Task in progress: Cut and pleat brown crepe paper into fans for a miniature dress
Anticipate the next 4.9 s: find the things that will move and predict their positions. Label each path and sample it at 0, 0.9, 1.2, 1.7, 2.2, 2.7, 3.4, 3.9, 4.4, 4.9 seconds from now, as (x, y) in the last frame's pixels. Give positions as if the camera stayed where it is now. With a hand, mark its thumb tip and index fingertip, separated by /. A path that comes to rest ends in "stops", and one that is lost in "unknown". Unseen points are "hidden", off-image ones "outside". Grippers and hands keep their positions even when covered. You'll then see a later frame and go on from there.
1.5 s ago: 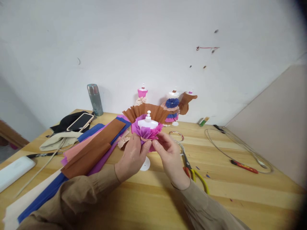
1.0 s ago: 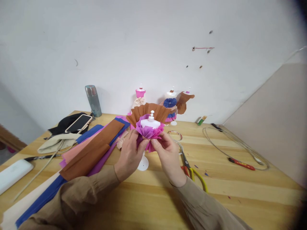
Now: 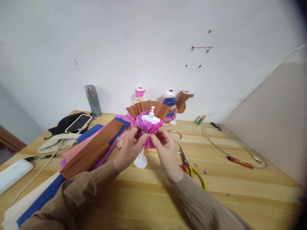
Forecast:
pleated brown crepe paper fan: (147, 107) (148, 110) (147, 110) (146, 112) (148, 115) (147, 117) (145, 119) (151, 125) (145, 119) (127, 97)
mini mannequin in magenta pleated paper: (148, 133) (149, 137) (148, 138) (148, 139) (150, 141) (152, 140) (150, 140) (162, 139) (164, 139) (141, 153)
left hand: (147, 134)/(147, 134) (149, 139)/(150, 134) (137, 134)/(136, 146) (145, 133)/(137, 141) (150, 136)/(138, 141) (149, 138)/(138, 143) (147, 133)/(143, 133) (135, 128)/(137, 127) (133, 125)/(134, 122) (120, 113)/(118, 109)
right hand: (151, 134)/(151, 131) (154, 137)/(151, 134) (153, 138)/(151, 133) (155, 136)/(152, 133) (153, 138)/(154, 132) (155, 138)/(158, 135) (148, 142)/(152, 138) (163, 140)/(161, 128) (166, 140)/(164, 132) (147, 159)/(148, 154)

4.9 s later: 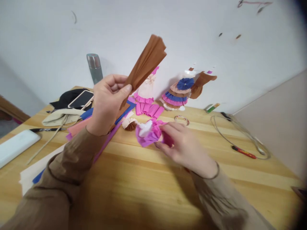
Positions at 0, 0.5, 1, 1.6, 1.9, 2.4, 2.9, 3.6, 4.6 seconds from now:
pleated brown crepe paper fan: (144, 65) (171, 91) (165, 120) (166, 126) (167, 126) (165, 129) (166, 129) (169, 130) (171, 128)
mini mannequin in magenta pleated paper: (151, 134) (135, 143) (142, 144) stops
left hand: (133, 87)/(130, 82) (152, 106)/(149, 100) (163, 128)/(160, 129) (159, 128)/(155, 139) (162, 133)/(161, 145) (166, 141)/(165, 153) (170, 145)/(170, 156) (167, 148)/(167, 159) (161, 135)/(165, 144)
right hand: (157, 141)/(157, 136) (140, 150)/(134, 142) (167, 129)/(163, 132) (164, 132)/(161, 130) (163, 133)/(164, 138) (161, 138)/(164, 144) (165, 145)/(166, 147) (168, 147)/(160, 147) (170, 138)/(161, 133)

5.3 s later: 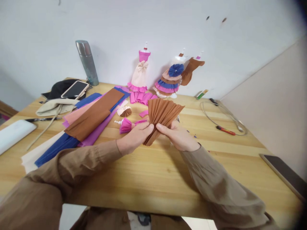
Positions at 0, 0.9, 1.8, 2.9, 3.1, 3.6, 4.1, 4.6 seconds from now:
pleated brown crepe paper fan: (161, 118) (151, 150) (144, 161) (137, 162) (137, 163) (141, 159) stops
left hand: (156, 124)/(159, 132) (141, 162)/(143, 162) unknown
right hand: (155, 125)/(151, 126) (171, 146)/(171, 134) (146, 163)/(140, 152) (140, 167)/(140, 169) (142, 164)/(139, 168) (143, 163)/(142, 165) (146, 169)/(145, 167) (146, 162)/(147, 165)

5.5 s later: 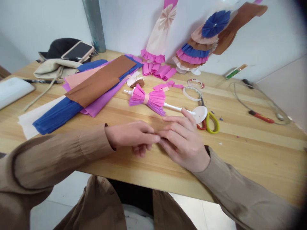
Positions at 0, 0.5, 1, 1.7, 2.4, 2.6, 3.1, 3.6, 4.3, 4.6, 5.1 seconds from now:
pleated brown crepe paper fan: (157, 135) (156, 136) (160, 129) (156, 134) (152, 129) (152, 129) (152, 126) (152, 126) (153, 127) (152, 126) (157, 127)
left hand: (158, 140)/(151, 148) (160, 132)/(152, 143) unknown
right hand: (160, 136)/(158, 137) (162, 135)/(159, 136) (168, 128)/(164, 123) (162, 135)/(161, 132) (156, 137)/(157, 138) (156, 137)/(157, 135) (157, 136)/(157, 139) (157, 134)/(156, 136) (157, 134)/(157, 133) (157, 133)/(157, 135) (155, 133)/(159, 124)

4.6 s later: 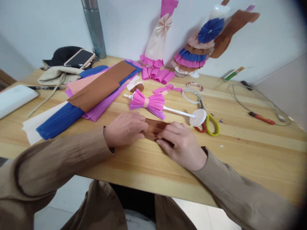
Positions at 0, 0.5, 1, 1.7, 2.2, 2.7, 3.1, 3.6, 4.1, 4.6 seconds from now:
pleated brown crepe paper fan: (153, 130) (157, 131) (156, 123) (153, 132) stops
left hand: (143, 131)/(140, 134) (147, 122)/(142, 127) (149, 122)/(143, 127) (142, 115)/(136, 124) (151, 141)/(144, 140) (149, 138)/(143, 140) (146, 135)/(143, 137) (145, 133)/(142, 137) (144, 131)/(140, 136) (142, 131)/(139, 134)
right hand: (158, 137)/(158, 138) (155, 137)/(159, 127) (164, 126)/(162, 127) (163, 133)/(159, 135) (156, 139)/(155, 141) (156, 139)/(156, 142) (160, 138)/(159, 140) stops

